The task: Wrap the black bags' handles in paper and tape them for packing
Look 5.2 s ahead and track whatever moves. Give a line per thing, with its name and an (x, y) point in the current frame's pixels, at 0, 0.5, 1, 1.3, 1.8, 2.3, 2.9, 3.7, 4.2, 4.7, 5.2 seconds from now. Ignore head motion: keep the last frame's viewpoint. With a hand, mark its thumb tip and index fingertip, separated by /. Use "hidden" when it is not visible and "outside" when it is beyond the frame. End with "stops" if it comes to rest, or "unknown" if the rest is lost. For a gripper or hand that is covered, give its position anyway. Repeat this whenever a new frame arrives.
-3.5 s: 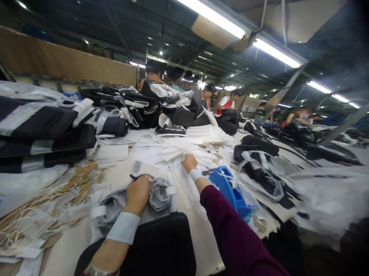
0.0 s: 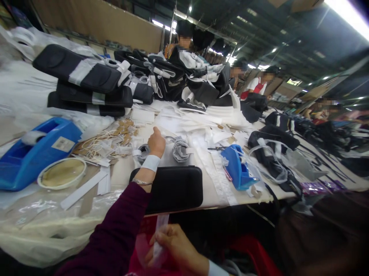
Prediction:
long translucent white paper strip: (161, 232) (162, 214) (164, 197) (169, 127) (168, 134) (167, 159) (168, 164) (168, 176) (168, 177) (168, 175) (166, 174)
left hand: (158, 137)/(158, 132) (160, 125)/(162, 125) (164, 119)/(166, 120) (167, 119)/(167, 122) (171, 124)/(173, 132) (172, 131)/(174, 136) (174, 137)/(176, 138) (170, 177)/(176, 163) (169, 176)/(176, 164) (170, 176)/(176, 161) (163, 183)/(171, 176)
right hand: (160, 235)/(155, 245) (154, 227)/(162, 231) (168, 209)/(171, 209) (170, 131)/(169, 127) (166, 135)/(164, 140) (166, 174)/(163, 175) (169, 183)/(162, 183) (184, 212)/(175, 209) (168, 221)/(159, 222) (171, 207)/(160, 209) (168, 162)/(165, 167)

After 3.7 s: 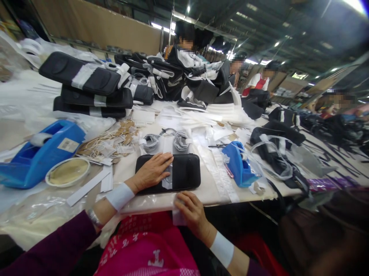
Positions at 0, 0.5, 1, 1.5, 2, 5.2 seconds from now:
left hand: (170, 173)/(175, 160) (169, 173)/(176, 161) (170, 173)/(175, 158) (163, 180)/(171, 173) (156, 182)/(167, 176) (166, 181)/(175, 168)
right hand: (184, 208)/(175, 204) (168, 216)/(159, 217) (170, 201)/(159, 204) (167, 159)/(165, 164) (168, 158)/(167, 162) (246, 182)/(247, 184)

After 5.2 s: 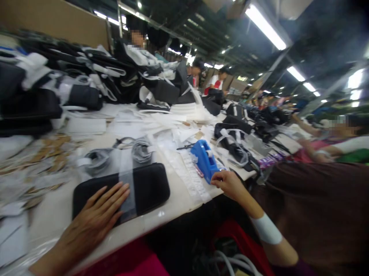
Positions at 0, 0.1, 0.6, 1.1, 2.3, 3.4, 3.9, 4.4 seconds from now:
small piece of clear tape: (211, 180) (176, 175) (112, 161) hidden hidden hidden hidden hidden
small piece of clear tape: hidden hidden hidden hidden hidden (226, 170) (187, 170) (108, 160)
right hand: (212, 182)/(212, 184) (178, 179)/(179, 183) (116, 181)/(118, 180) unknown

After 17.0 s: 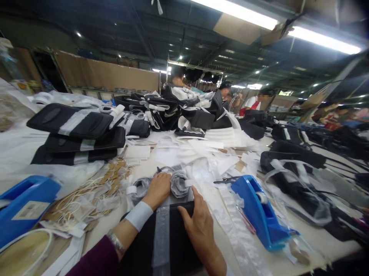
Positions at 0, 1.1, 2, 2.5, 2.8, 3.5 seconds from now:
brown hang tag with string: hidden hidden (130, 159) (157, 161) (176, 165) (188, 173)
right hand: (184, 207)/(192, 189) (176, 175)/(174, 168) (133, 157)/(136, 144) (155, 148)/(156, 150) (167, 147)/(167, 149) (175, 167)/(179, 168)

